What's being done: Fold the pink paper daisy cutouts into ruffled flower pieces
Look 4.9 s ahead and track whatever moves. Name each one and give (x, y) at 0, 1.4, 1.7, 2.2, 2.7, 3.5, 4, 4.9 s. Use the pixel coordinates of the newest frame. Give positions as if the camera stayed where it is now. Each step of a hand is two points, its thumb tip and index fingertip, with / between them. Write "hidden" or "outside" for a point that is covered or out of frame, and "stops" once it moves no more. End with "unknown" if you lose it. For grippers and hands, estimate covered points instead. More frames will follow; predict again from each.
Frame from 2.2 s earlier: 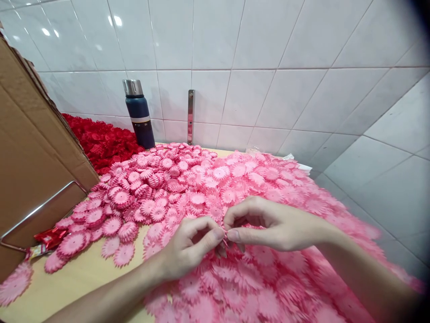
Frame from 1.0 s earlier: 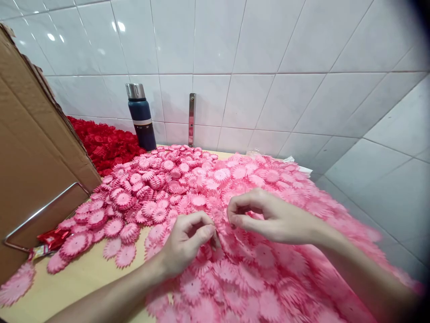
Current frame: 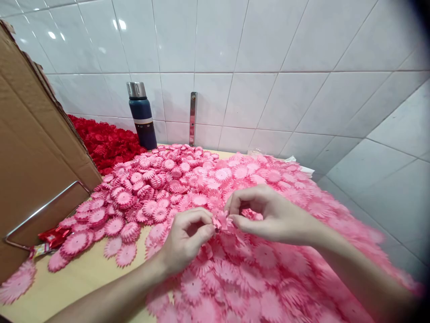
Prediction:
pink paper daisy stack: (220, 222) (220, 218) (216, 211) (214, 216) (217, 217) (213, 219) (214, 210) (215, 223)
left hand: (215, 227)/(213, 240) (217, 218)/(219, 221) (210, 209)/(212, 217) (213, 211)/(212, 218) (217, 217)/(216, 223) (215, 214)/(213, 221) (211, 211)/(210, 222) (218, 220)/(215, 225)
right hand: (237, 221)/(238, 227) (228, 224)/(247, 209) (240, 191)/(257, 194) (222, 216)/(225, 211) (226, 214)/(225, 218) (218, 221)/(219, 226) (236, 194)/(237, 204) (217, 223)/(214, 232)

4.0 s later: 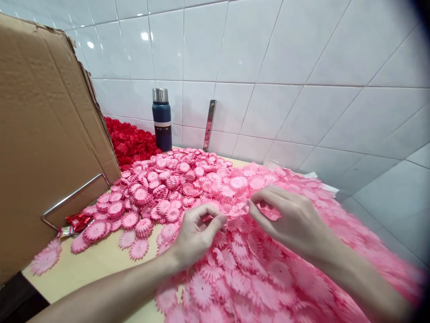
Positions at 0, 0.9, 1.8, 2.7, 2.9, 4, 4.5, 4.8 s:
pink paper daisy stack: (230, 215) (231, 228) (232, 223) (232, 224) (232, 222) (230, 219) stops
left hand: (227, 216)/(225, 227) (236, 226)/(230, 231) (229, 225)/(230, 228) (232, 223)/(231, 227) (231, 223)/(231, 224) (230, 222)/(230, 229) (221, 222)/(221, 228) (228, 224)/(228, 230)
right hand: (254, 203)/(254, 213) (234, 228)/(229, 237) (236, 220)/(235, 233) (236, 225)/(232, 235) (234, 222)/(233, 235) (238, 226)/(229, 233) (254, 205)/(251, 211) (233, 224)/(233, 227)

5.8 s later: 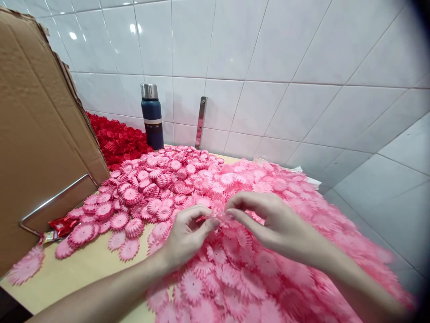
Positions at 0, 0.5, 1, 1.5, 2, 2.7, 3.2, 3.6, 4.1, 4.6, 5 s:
pink paper daisy stack: hidden hidden hidden (189, 158) (222, 160) (248, 154) (261, 154) (259, 161) (243, 169) (239, 172) (239, 170)
left hand: (222, 219)/(221, 227) (222, 221)/(218, 235) (197, 181)/(195, 175) (196, 158)/(195, 153) (227, 154)/(226, 155) (236, 191)/(240, 166) (225, 198)/(235, 207) (207, 161)/(207, 165) (245, 170)/(244, 166) (240, 170)/(239, 169) (244, 178)/(248, 166)
right hand: (230, 210)/(230, 221) (261, 176)/(262, 181) (256, 186)/(288, 208) (245, 173)/(281, 197) (234, 165)/(225, 165) (251, 156)/(249, 161) (260, 155)/(264, 159) (262, 158)/(261, 160) (249, 168)/(244, 170) (250, 174)/(241, 173) (251, 173)/(242, 173)

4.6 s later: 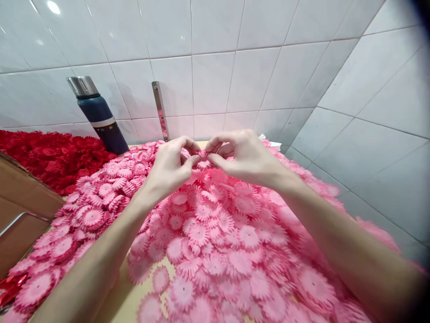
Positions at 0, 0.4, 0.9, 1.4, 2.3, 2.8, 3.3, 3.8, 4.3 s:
pink paper daisy stack: (203, 160) (204, 157) (214, 158) (213, 158) (199, 159) (200, 160) (201, 160) (201, 156) (199, 152)
left hand: (204, 157)/(202, 157) (210, 165)/(211, 151) (224, 181)/(220, 167) (221, 177)/(220, 154) (213, 182)/(214, 146) (214, 184)/(218, 150) (213, 183)/(218, 152) (212, 176)/(214, 146) (207, 168)/(212, 140)
right hand: (214, 159)/(205, 161) (215, 158)/(207, 159) (218, 152)/(218, 151) (226, 159)/(223, 167) (211, 169)/(207, 180) (208, 169)/(208, 180) (209, 170)/(208, 182) (217, 163)/(220, 170) (203, 161)/(210, 169)

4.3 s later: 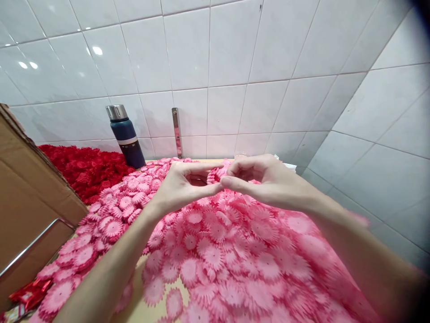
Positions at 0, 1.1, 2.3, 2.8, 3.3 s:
pink paper daisy stack: (218, 175) (208, 163) (176, 150) hidden hidden
pink paper daisy cutout: hidden hidden (171, 306) outside (170, 302)
left hand: (226, 190)/(231, 164) (203, 159)/(213, 149) (184, 142)/(182, 145) (201, 322)/outside (179, 285)/(180, 287)
right hand: (223, 184)/(229, 191) (226, 178)/(228, 194) (218, 188)/(227, 208) (243, 188)/(242, 196) (244, 185)/(234, 189)

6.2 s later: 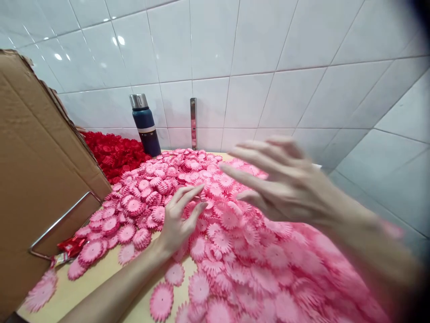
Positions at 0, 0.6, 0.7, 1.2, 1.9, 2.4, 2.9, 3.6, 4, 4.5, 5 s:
left hand: (204, 204)/(206, 187) (205, 206)/(207, 189) (206, 206)/(205, 188) (210, 209)/(210, 208) (208, 208)/(211, 210) (211, 210)/(214, 211) (211, 210)/(214, 213) (217, 214)/(218, 216) (215, 213)/(219, 216) (214, 211)/(220, 217) (207, 207)/(210, 216)
right hand: (230, 199)/(216, 179) (222, 190)/(219, 189) (222, 186)/(218, 186) (215, 209)/(215, 217) (216, 211)/(213, 216) (219, 209)/(220, 217) (220, 207)/(224, 215) (224, 198)/(229, 208) (217, 209)/(216, 219) (215, 209)/(217, 216) (225, 198)/(232, 204)

